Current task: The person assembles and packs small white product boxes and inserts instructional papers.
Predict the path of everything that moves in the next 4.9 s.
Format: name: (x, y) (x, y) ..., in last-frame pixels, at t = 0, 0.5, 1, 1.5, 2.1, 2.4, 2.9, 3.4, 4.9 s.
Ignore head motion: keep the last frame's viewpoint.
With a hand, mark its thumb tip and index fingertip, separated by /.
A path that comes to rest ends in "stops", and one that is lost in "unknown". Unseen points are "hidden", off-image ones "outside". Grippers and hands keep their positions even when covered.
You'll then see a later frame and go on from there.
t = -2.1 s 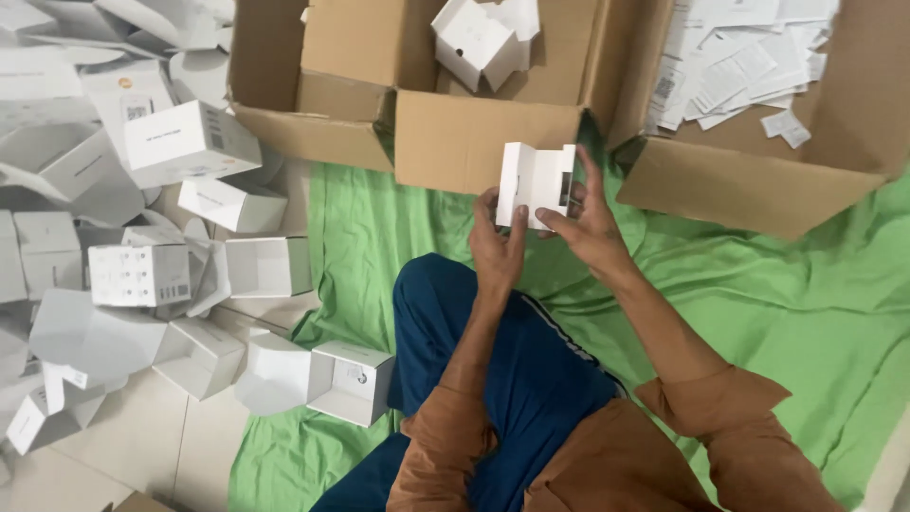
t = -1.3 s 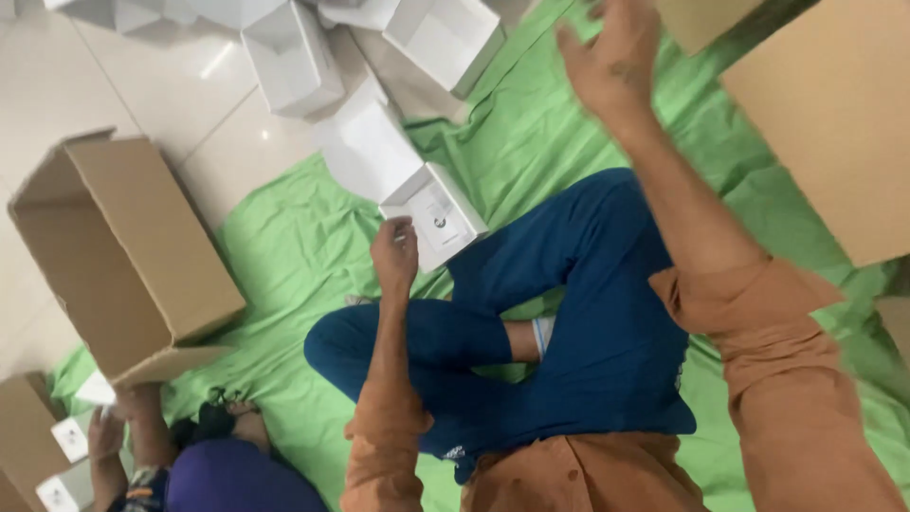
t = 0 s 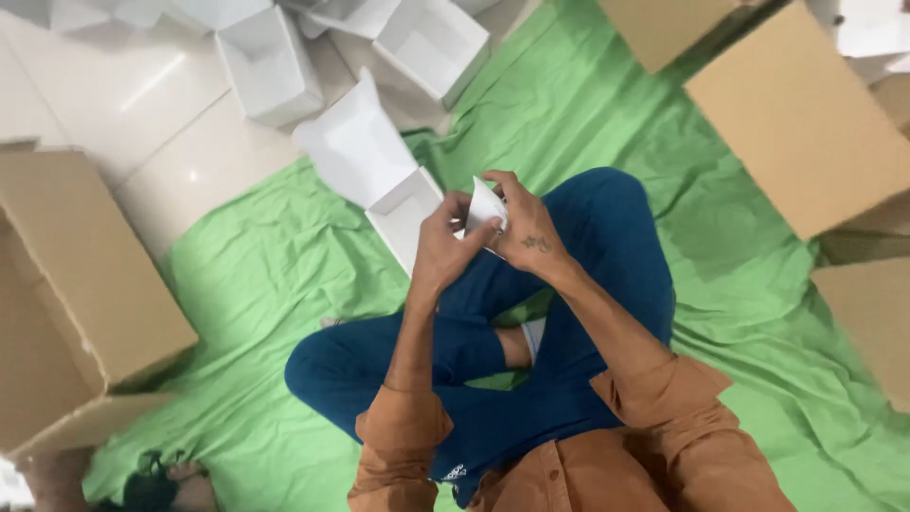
white product box: (407, 216) (407, 216) (407, 216) (407, 216) (407, 216) (407, 216) (437, 243) (448, 259) (459, 271)
white instruction leaflets: (485, 210) (908, 267) outside outside hidden hidden hidden hidden hidden
left hand: (496, 222)/(480, 205) outside outside outside (380, 257)/(379, 252) (348, 212)/(377, 203) (402, 260)/(380, 226) (421, 309)/(413, 253) (415, 301)/(405, 282)
right hand: (478, 231)/(486, 177) (895, 301)/outside outside outside (614, 195)/(616, 172) (430, 146)/(418, 158) (453, 234)/(429, 198) (499, 254)/(442, 234) (462, 280)/(471, 247)

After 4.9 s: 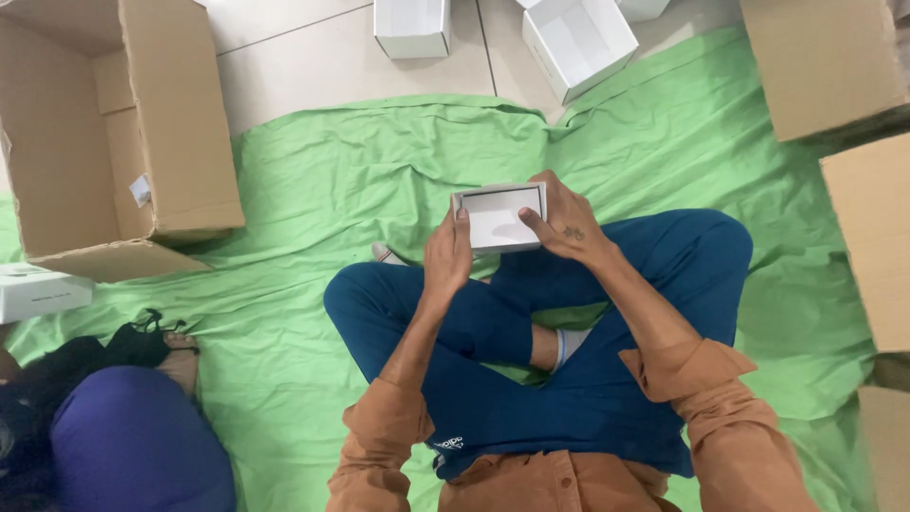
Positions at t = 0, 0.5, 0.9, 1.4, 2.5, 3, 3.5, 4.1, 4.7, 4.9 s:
white product box: (500, 218) (501, 218) (507, 217) (502, 234) outside outside outside outside hidden hidden
left hand: (463, 210)/(458, 193) (467, 222)/(450, 191) (471, 228)/(458, 189) (466, 268)/(465, 211) outside (503, 152)/(492, 108) (473, 248)/(461, 226) (477, 252)/(467, 231) (469, 247)/(458, 227) (469, 245)/(457, 224)
right hand: (517, 207)/(534, 186) (514, 222)/(534, 186) (519, 223)/(541, 190) (522, 272)/(522, 195) (632, 15)/outside (580, 114)/(596, 39) (529, 197)/(537, 157) (514, 236)/(517, 211) stops

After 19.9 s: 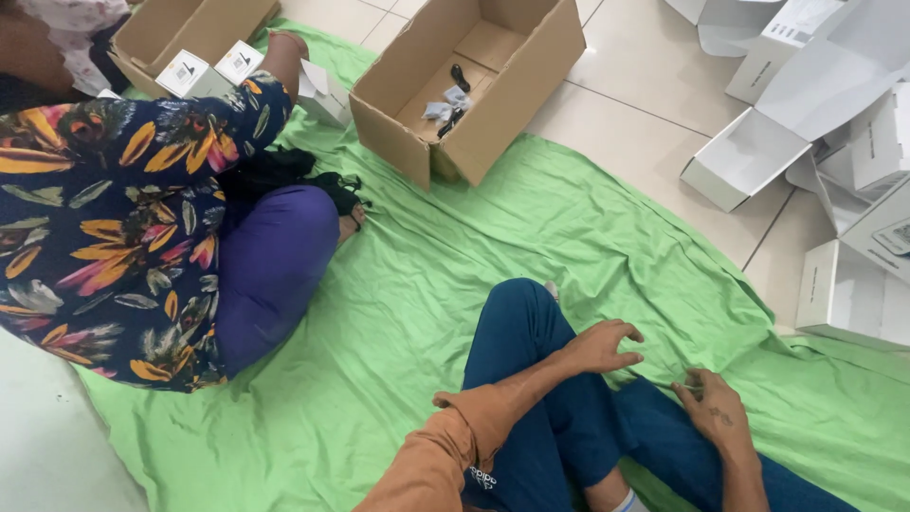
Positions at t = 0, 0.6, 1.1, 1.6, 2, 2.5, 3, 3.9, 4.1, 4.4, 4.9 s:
white product box: (321, 94) (321, 94) (321, 94) (321, 94) (321, 94) (321, 94) (321, 94) (321, 94) (321, 94) (491, 210) (741, 178)
left hand: (638, 357)/(638, 336) (567, 263)/(566, 251) (573, 272)/(568, 258) (570, 270)/(564, 258) (570, 270)/(564, 258) (569, 271)/(563, 259) (569, 269)/(564, 257) (496, 274)/(495, 268) (456, 197)/(447, 196) (464, 208)/(434, 221) (620, 232)/(592, 228)
right hand: (674, 386)/(690, 373) (670, 384)/(684, 371) (670, 385)/(685, 373) (670, 387)/(686, 374) (671, 387)/(685, 375) (668, 388)/(684, 375) (670, 388)/(684, 374) (576, 252)/(573, 249) (544, 237)/(545, 241) (511, 244)/(521, 243) (697, 246)/(711, 217)

